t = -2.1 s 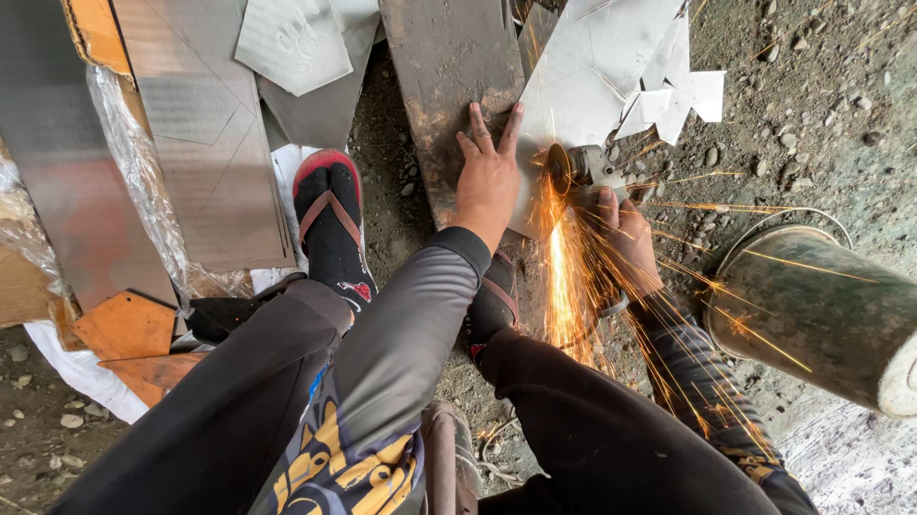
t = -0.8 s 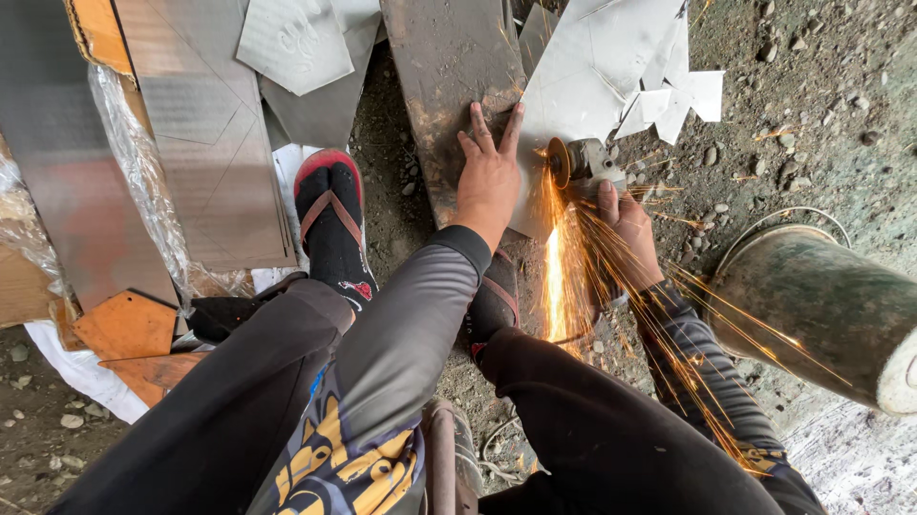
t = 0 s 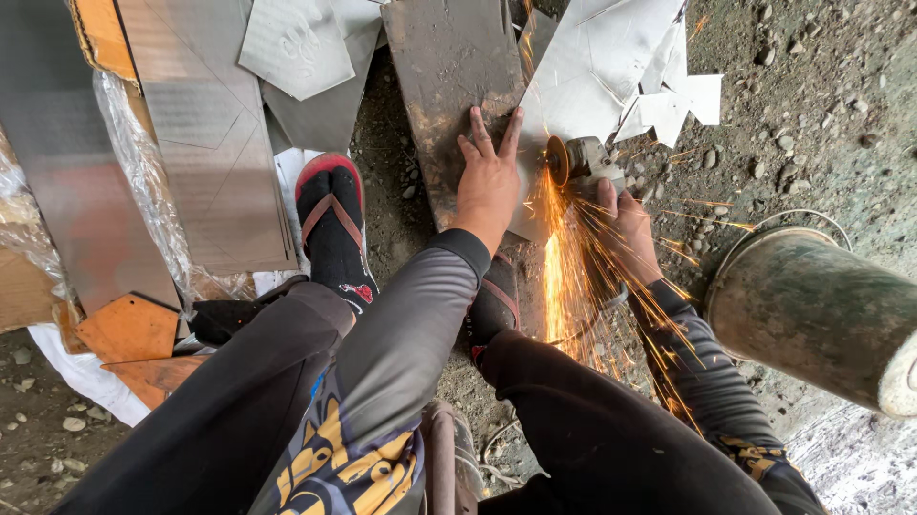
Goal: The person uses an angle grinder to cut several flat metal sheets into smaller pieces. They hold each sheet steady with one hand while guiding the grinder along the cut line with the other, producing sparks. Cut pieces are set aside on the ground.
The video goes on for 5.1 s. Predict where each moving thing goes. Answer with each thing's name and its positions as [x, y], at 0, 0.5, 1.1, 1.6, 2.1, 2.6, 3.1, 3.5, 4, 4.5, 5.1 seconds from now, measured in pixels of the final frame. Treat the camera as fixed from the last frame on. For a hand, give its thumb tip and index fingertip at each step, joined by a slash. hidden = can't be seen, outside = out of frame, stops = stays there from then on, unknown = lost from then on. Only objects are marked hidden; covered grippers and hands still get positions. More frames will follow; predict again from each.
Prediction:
angle grinder: [590, 187] [591, 183] [590, 183] [589, 177] [590, 176] [591, 174] [589, 177] [590, 174] stops
left hand: [484, 174]/[485, 166] [489, 173]/[487, 160] [487, 174]/[484, 166] [487, 175]/[483, 166] [487, 173]/[487, 160] [490, 173]/[488, 161] [490, 180]/[485, 166] [493, 179]/[489, 163] [493, 180]/[489, 161] [491, 177]/[496, 150] [492, 184]/[488, 168]
right hand: [605, 182]/[600, 202] [605, 178]/[599, 193] [604, 178]/[606, 193] [604, 171]/[599, 188] [609, 168]/[597, 187] [604, 166]/[608, 190] [604, 171]/[603, 188] [605, 165]/[602, 186] [604, 164]/[607, 186] [605, 159]/[607, 186] [605, 157]/[605, 184]

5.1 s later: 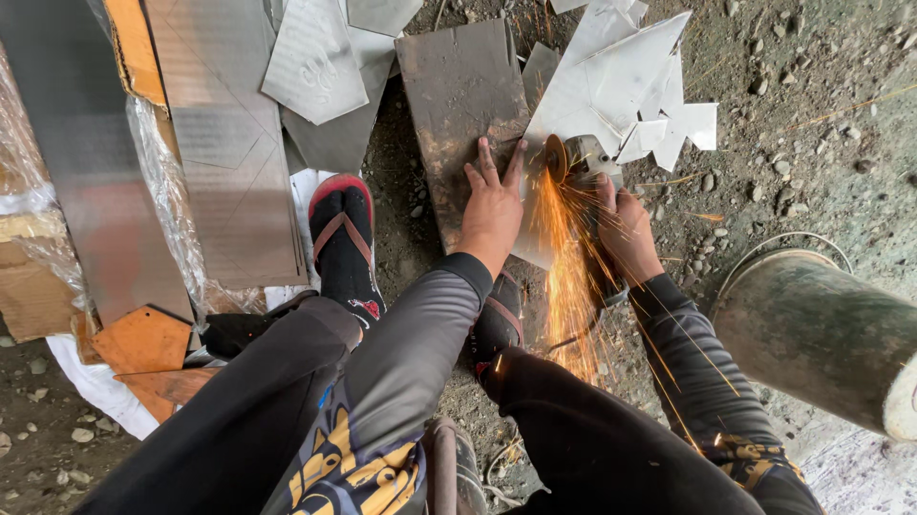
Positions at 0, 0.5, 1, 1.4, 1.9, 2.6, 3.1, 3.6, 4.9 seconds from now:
angle grinder: [590, 189] [592, 188] [592, 185] [591, 182] [589, 183] [589, 177] [589, 176] stops
right hand: [604, 178]/[604, 204] [605, 178]/[604, 205] [605, 176]/[605, 199] [605, 173]/[601, 198] [602, 173]/[604, 193] [603, 165]/[603, 195] [604, 164]/[602, 193] [603, 163]/[607, 195] [604, 159]/[602, 172]

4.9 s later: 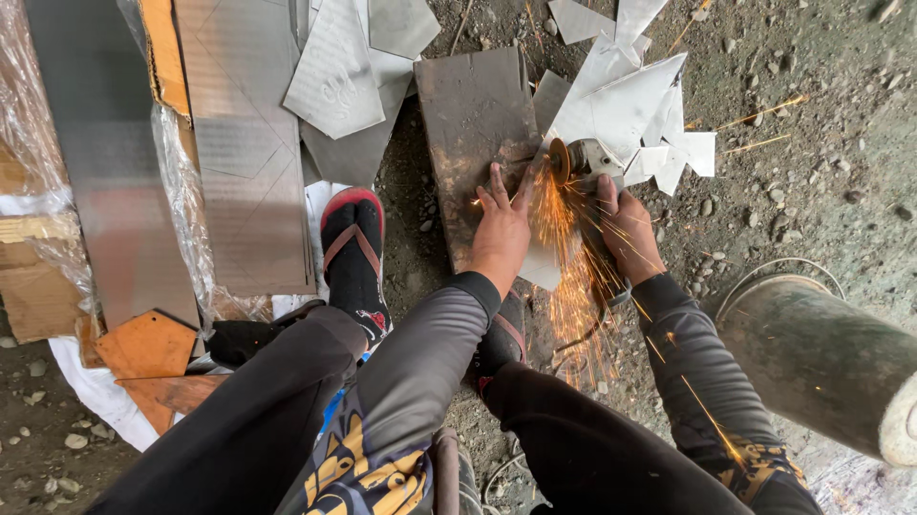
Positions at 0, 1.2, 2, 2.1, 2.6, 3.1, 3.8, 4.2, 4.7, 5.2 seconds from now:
angle grinder: [593, 192] [593, 185] [592, 182] [592, 181] [592, 177] [591, 178] [624, 219] [700, 256] [614, 313] [621, 314]
triangular grey metal sheet: [539, 240] [539, 239] [539, 240] [539, 239] [538, 238] [538, 238] [532, 238] [507, 219] [516, 208] [529, 222]
left hand: [503, 226]/[507, 205] [505, 231]/[501, 213] [503, 228]/[504, 211] [504, 228]/[505, 211] [503, 228]/[501, 214] [503, 228]/[501, 216] [500, 223]/[520, 190] [460, 190]/[481, 150] [497, 209]/[476, 174] [515, 224]/[521, 187]
right hand: [605, 182]/[603, 194] [606, 171]/[609, 201] [605, 168]/[607, 195] [605, 167]/[605, 187] [605, 163]/[606, 190] [601, 163]/[609, 197] [653, 202]/[628, 223] [722, 226]/[711, 255] [642, 301]/[609, 312] [649, 300]/[616, 309]

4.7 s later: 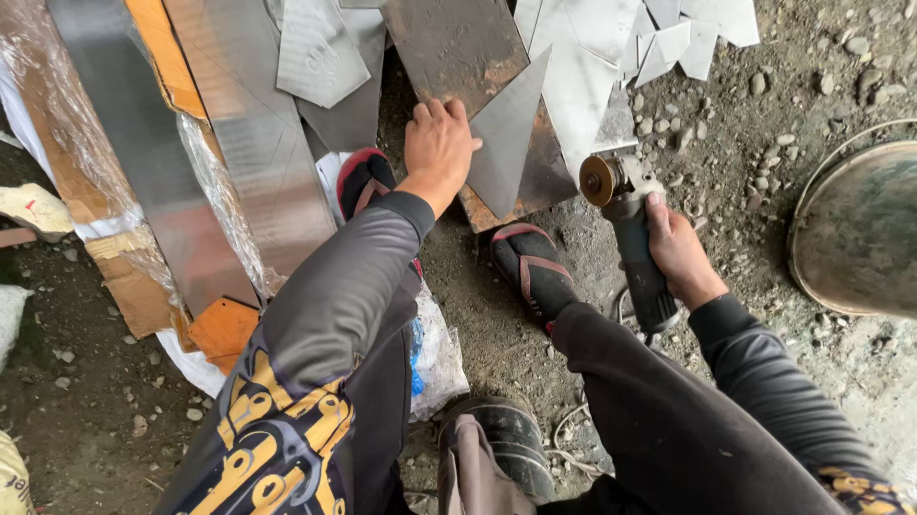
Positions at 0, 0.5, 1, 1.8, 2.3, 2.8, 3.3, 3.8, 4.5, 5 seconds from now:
angle grinder: [632, 222] [640, 221] [637, 199] [637, 202] [642, 201] [640, 189] [633, 184] stops
triangular grey metal sheet: [503, 140] [519, 150] [523, 177] [527, 177] [526, 175] [518, 181] stops
left hand: [482, 146]/[452, 116] [504, 156]/[498, 116] [490, 172]/[514, 139] [517, 197]/[513, 136] [504, 186]/[511, 138] [481, 185]/[510, 144] [481, 191]/[489, 175] [482, 192]/[491, 174] [482, 193]/[488, 181] [482, 196]/[484, 182]
right hand: [656, 199]/[631, 224] [664, 196]/[639, 218] [661, 181]/[639, 201] [661, 183]/[642, 201] [667, 180]/[648, 196] [661, 169]/[651, 186] [645, 163]/[644, 175] [641, 158]/[643, 168] stops

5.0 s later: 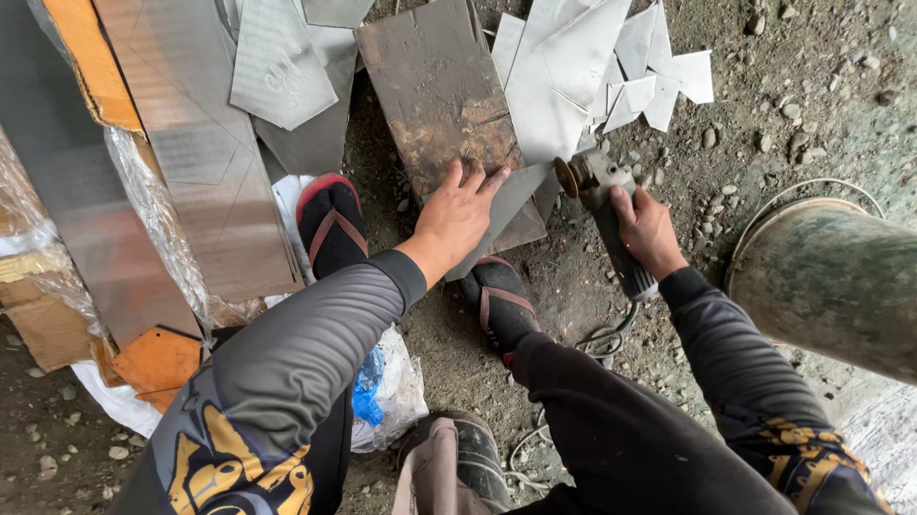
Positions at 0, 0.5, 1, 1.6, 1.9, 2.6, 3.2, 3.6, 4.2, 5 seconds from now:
angle grinder: [608, 209] [609, 217] [641, 244] [645, 243] [654, 234] [657, 240] [628, 235] [605, 224] [597, 209] [600, 200]
triangular grey metal sheet: [500, 209] [495, 209] [493, 215] [486, 224] [484, 223] [481, 146] [490, 147] stops
left hand: [467, 216]/[469, 201] [479, 219]/[493, 191] [517, 197]/[525, 181] [532, 220]/[533, 220] [532, 222]/[540, 225] [421, 103]/[420, 105] [416, 160]/[417, 156] [499, 184]/[493, 154] [503, 193]/[503, 162] [502, 192]/[505, 161]
right hand: [618, 187]/[622, 198] [625, 197]/[619, 211] [674, 227]/[642, 239] [681, 233]/[643, 243] [697, 227]/[648, 232] [701, 233]/[654, 234] [658, 226]/[631, 229] [622, 207]/[618, 207] [613, 191]/[607, 194] [613, 187]/[613, 201]

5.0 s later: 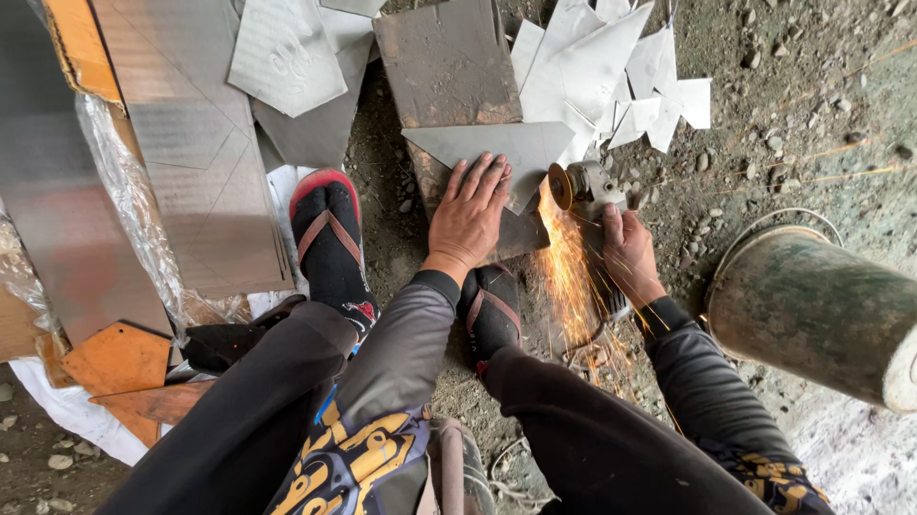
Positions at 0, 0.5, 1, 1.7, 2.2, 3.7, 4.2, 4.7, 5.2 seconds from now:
angle grinder: [595, 217] [595, 213] [594, 208] [594, 201] [595, 196] [595, 174] [595, 169] [596, 162] [596, 160]
right hand: [612, 207]/[605, 219] [614, 202]/[605, 213] [612, 199]/[600, 210] [611, 191]/[599, 201] [611, 187]/[598, 198] [612, 166]/[599, 178] [611, 161]/[599, 183] [611, 152]/[599, 171] [611, 154]/[596, 171]

